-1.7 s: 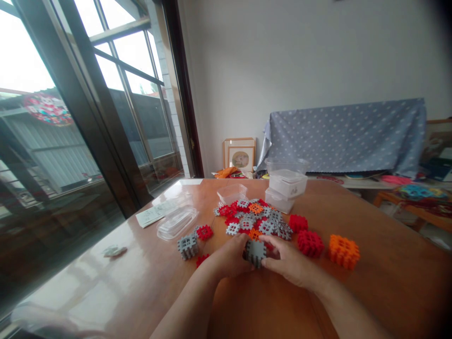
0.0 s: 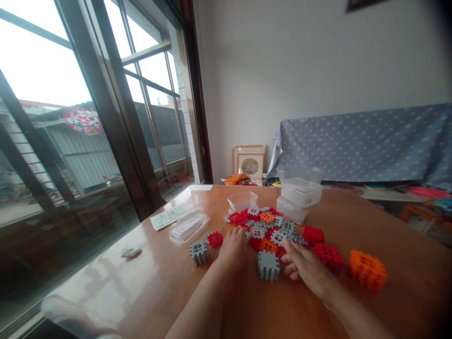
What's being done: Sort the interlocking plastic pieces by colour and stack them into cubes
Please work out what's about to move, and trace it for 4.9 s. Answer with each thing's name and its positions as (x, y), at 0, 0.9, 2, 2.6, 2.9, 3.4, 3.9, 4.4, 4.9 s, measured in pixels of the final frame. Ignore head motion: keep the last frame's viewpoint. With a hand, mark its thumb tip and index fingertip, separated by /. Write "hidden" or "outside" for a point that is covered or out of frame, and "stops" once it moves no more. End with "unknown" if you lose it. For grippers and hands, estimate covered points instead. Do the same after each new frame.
grey lattice piece: (246, 235) (247, 236) (248, 230) (243, 231) (216, 237) (195, 247) (198, 248) stops
left hand: (243, 246)/(249, 234) (246, 245)/(246, 231) (250, 239)/(249, 222) (245, 242)/(240, 219) (216, 245)/(216, 228) (197, 255)/(195, 241) (196, 254)/(197, 238) (199, 253)/(192, 235) (244, 265)/(243, 242)
right hand: (286, 240)/(278, 249) (290, 239)/(280, 248) (288, 239)/(280, 247) (286, 243)/(277, 248) (285, 242)/(278, 248) (281, 251)/(275, 251) (279, 254)/(276, 254) (280, 253)/(276, 252) (279, 249)/(276, 258)

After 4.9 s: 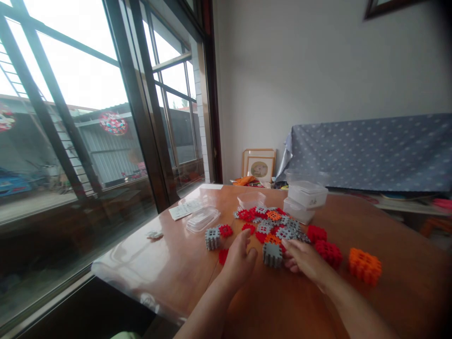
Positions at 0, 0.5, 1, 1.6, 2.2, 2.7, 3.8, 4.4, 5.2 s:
stack of solid grey pieces: (273, 254) (274, 253) (272, 254) (304, 265) (305, 267) (295, 265) (272, 245) (262, 237) (234, 212)
left hand: (252, 250)/(252, 231) (272, 267)/(279, 244) (272, 268)/(272, 252) (308, 285)/(302, 261) (310, 288)/(302, 262) (297, 283)/(291, 260) (274, 261)/(269, 245) (263, 252)/(258, 238) (233, 222)/(231, 214)
right hand: (283, 239)/(280, 248) (283, 236)/(278, 245) (295, 227)/(289, 239) (320, 221)/(308, 222) (327, 221)/(314, 221) (316, 223)/(305, 227) (300, 228)/(294, 233) (283, 237)/(280, 241) (285, 237)/(280, 240)

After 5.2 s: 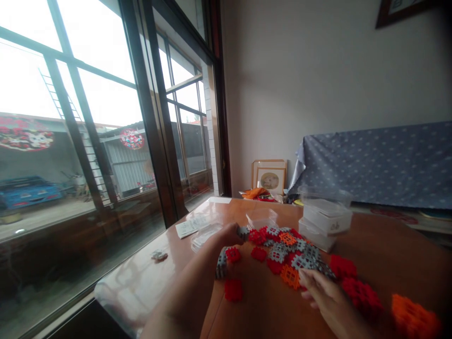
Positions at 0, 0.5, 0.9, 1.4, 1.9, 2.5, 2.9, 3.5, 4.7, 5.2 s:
left hand: (241, 245)/(239, 235) (238, 247)/(236, 237) (237, 249)/(236, 239) (240, 247)/(237, 237) (248, 227)/(245, 217) (301, 236)/(296, 231) (299, 251)/(293, 247) (288, 272)/(292, 274) (268, 297)/(270, 271) (270, 269)/(267, 262)

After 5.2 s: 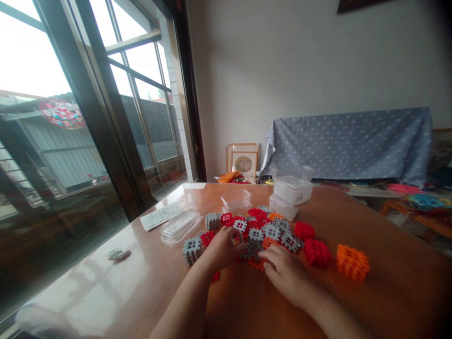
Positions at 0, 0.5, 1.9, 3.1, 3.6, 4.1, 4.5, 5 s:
grey lattice piece: (246, 252) (246, 247) (262, 279) stops
grey lattice piece: hidden hidden (229, 227) (243, 227) (264, 242) (265, 252) (266, 278) (266, 276)
left hand: (244, 246)/(241, 240) (247, 237)/(247, 245) (229, 238)/(231, 237) (244, 236)/(239, 234) (263, 254)/(258, 248) (257, 257)/(258, 252) (253, 259)/(254, 258) (261, 288)/(262, 268)
right hand: (268, 265)/(259, 260) (269, 258)/(260, 243) (269, 274)/(269, 275) (267, 256)/(266, 246) (265, 256)/(271, 236) (274, 264)/(268, 244) (277, 287)/(273, 281) (279, 286)/(271, 282)

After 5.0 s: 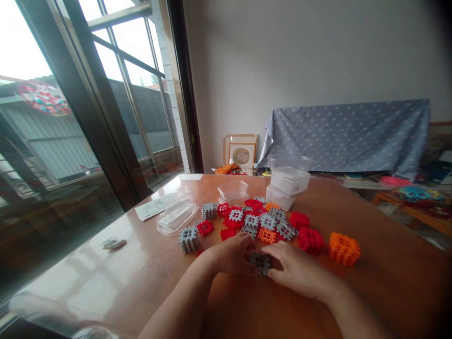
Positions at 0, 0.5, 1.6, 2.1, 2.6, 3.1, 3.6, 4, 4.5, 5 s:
grey lattice piece: (260, 263) (259, 264) (252, 256) (251, 255) (250, 259) stops
grey lattice piece: hidden hidden hidden hidden hidden (267, 230) (264, 231) (266, 236) (258, 237) (257, 238)
left hand: (255, 274)/(257, 255) (260, 280)/(257, 257) (260, 275)/(251, 246) (262, 274)/(251, 249) (259, 257)/(250, 243) (244, 235)/(244, 235) (246, 236)/(245, 235) (251, 233)/(252, 227) (254, 232)/(249, 232) (252, 232)/(245, 233)
right hand: (272, 272)/(265, 268) (275, 258)/(261, 244) (277, 240)/(276, 231) (279, 237)/(279, 231) (270, 240)/(268, 224) (276, 240)/(268, 223) (274, 238)/(266, 233) (275, 228)/(268, 225) (268, 233)/(266, 224) (258, 245)/(261, 229)

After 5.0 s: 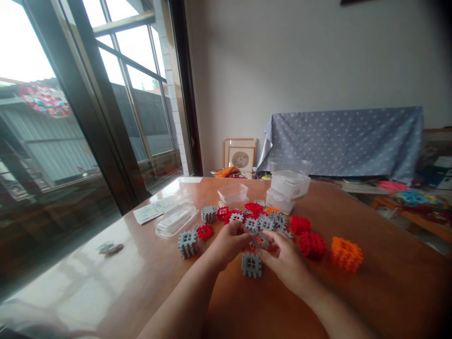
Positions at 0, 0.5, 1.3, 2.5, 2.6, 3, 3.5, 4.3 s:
grey lattice piece: (258, 242) (251, 262) stops
grey lattice piece: hidden (283, 237) (283, 237) (279, 235) (278, 235) (279, 236) (277, 237) (259, 227)
left hand: (253, 235)/(247, 236) (241, 250)/(245, 252) (242, 256)/(248, 259) (240, 251)/(241, 252) (239, 251)/(240, 251) (241, 250)/(241, 251) (241, 251)/(241, 253) (257, 229)/(254, 233)
right hand: (260, 249)/(262, 233) (259, 271)/(252, 254) (263, 276)/(253, 250) (282, 246)/(273, 229) (282, 245)/(274, 227) (284, 246)/(276, 228) (282, 244)/(276, 230) (271, 238)/(262, 230)

